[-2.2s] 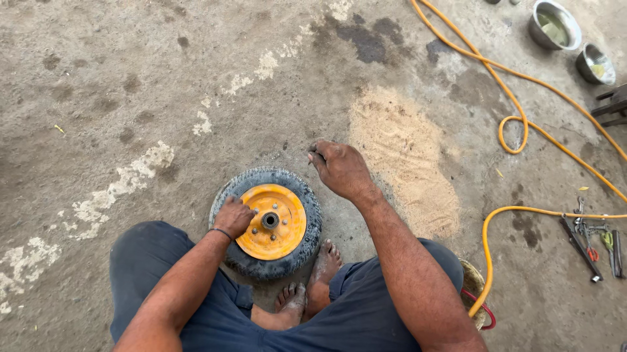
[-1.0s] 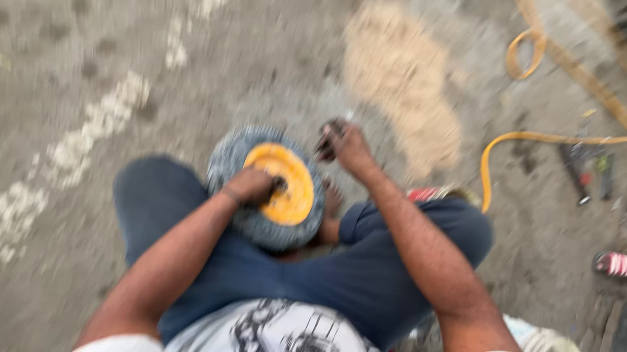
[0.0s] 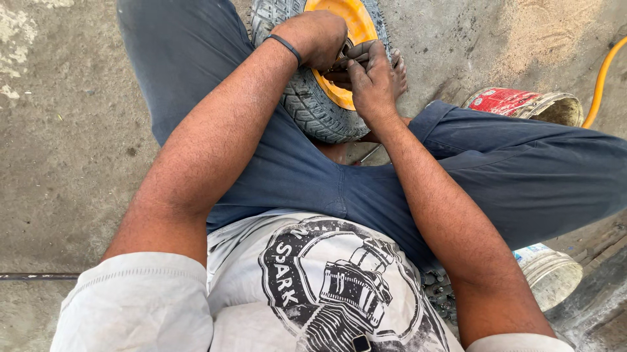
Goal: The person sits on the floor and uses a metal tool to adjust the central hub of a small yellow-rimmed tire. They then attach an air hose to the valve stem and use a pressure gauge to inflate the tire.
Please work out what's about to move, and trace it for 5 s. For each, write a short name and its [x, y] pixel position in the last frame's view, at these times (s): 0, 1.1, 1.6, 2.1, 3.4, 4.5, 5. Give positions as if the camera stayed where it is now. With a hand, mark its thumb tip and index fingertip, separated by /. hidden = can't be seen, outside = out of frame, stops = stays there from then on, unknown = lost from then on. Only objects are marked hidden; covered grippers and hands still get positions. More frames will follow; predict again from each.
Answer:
small tire with yellow rim: [328, 64] [346, 41] [343, 39] [342, 39] [330, 49] stops
small thin metal tool: [340, 62] [367, 40] [368, 36] [369, 31] [349, 36] [343, 44] [344, 41]
left hand: [320, 58]/[325, 51] [352, 66]/[350, 53] [344, 61]/[343, 41] [351, 59]/[350, 45] [330, 65]/[337, 59] [324, 64]/[339, 47] [330, 45]/[342, 47]
right hand: [353, 62]/[351, 53] [362, 35]/[371, 38] [367, 25]/[379, 40] [364, 26]/[374, 33] [346, 45]/[356, 47] [342, 48]/[349, 47] [329, 55]/[338, 47]

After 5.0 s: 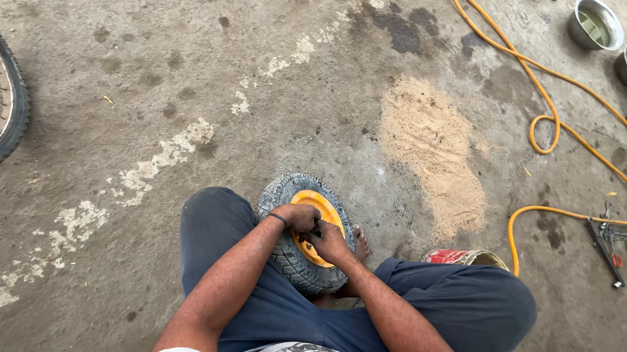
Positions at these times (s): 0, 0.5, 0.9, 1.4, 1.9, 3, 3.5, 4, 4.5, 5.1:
small thin metal tool: [316, 227] [317, 223] [341, 221] [368, 219] stops
orange air hose with nozzle: [521, 209] [521, 209] [521, 209] [521, 209] [521, 209] [521, 209] [521, 209] [467, 329] [512, 219] [515, 216]
left hand: [306, 229]/[315, 231] [303, 238]/[305, 233] [297, 239]/[303, 233] [303, 234]/[305, 235] [303, 234]/[302, 230] [301, 232]/[304, 229] [293, 240]/[297, 234] [286, 244]/[290, 238] [291, 243]/[299, 233] [294, 243]/[302, 227]
right hand: [305, 236]/[312, 231] [319, 229]/[321, 228] [343, 226]/[342, 223] [327, 235]/[326, 230] [305, 244]/[306, 243] [307, 241]/[307, 239] [314, 241]/[312, 234] [547, 290]/[546, 290] [407, 330]/[411, 341] [493, 329]/[511, 329]

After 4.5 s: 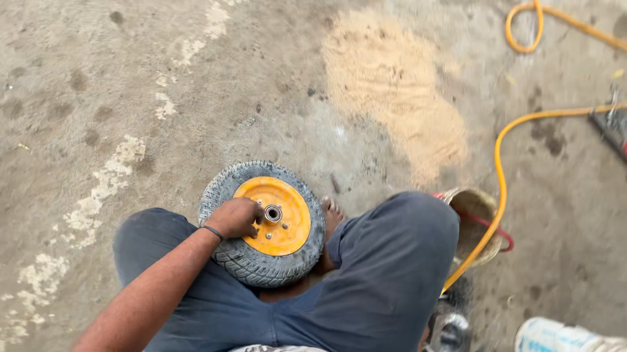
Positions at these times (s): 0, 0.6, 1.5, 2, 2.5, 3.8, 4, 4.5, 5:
orange air hose with nozzle: [506, 132] [503, 130] [406, 146] [413, 141] [434, 196] [421, 197] [422, 195] [423, 192] [420, 204]
right hand: [404, 282]/[412, 290] [477, 267]/[496, 262] [248, 308]/[231, 290] [265, 269]/[274, 249] [283, 231]/[281, 214] [245, 288]/[269, 223] stops

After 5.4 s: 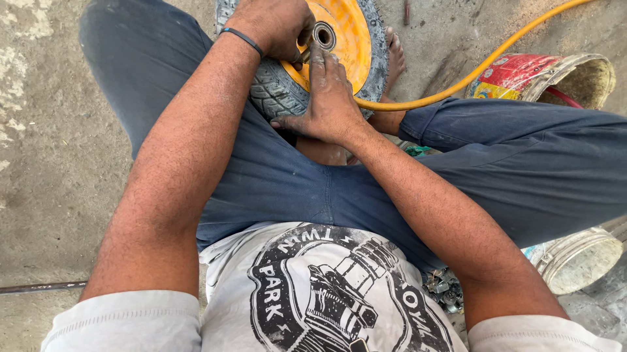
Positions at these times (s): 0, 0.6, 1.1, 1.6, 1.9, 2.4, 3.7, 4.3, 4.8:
small tire with yellow rim: [313, 47] [313, 42] [312, 41] [311, 44] [313, 41] [313, 41] [312, 44] [307, 36] [313, 41]
orange air hose with nozzle: [495, 57] [498, 58] [499, 57] [494, 61] [498, 60] [501, 60] [502, 60] [528, 38] [607, 5]

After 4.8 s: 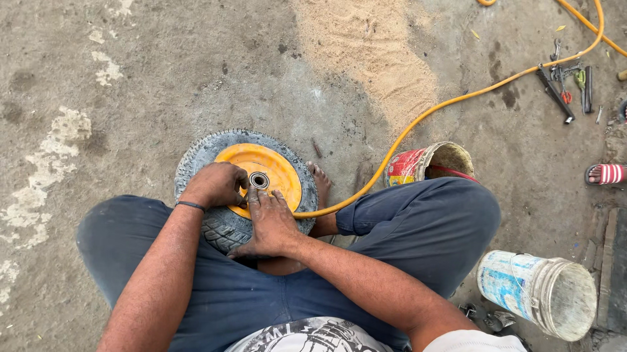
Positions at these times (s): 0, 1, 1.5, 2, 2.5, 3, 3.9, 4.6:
orange air hose with nozzle: [409, 128] [411, 134] [408, 134] [442, 126] [429, 136] [431, 133] [429, 135] [430, 127]

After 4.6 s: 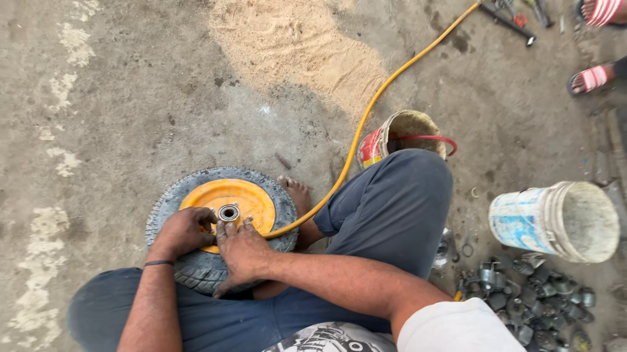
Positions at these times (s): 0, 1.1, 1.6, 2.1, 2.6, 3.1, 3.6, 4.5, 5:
small tire with yellow rim: [224, 223] [225, 223] [225, 223] [225, 223] [225, 226] [247, 208] [269, 189] [300, 155] [270, 174]
orange air hose with nozzle: [370, 106] [365, 106] [364, 107] [335, 158] [333, 177] [322, 178] [339, 114] [380, 68] [355, 89]
right hand: [219, 297]/[222, 224] [220, 299]/[222, 221] [222, 297]/[223, 220] [222, 300]/[223, 222] [225, 279]/[225, 221] [228, 236]/[237, 218] [279, 126]/[291, 131] [348, 89]/[347, 89] [300, 103]/[306, 99]

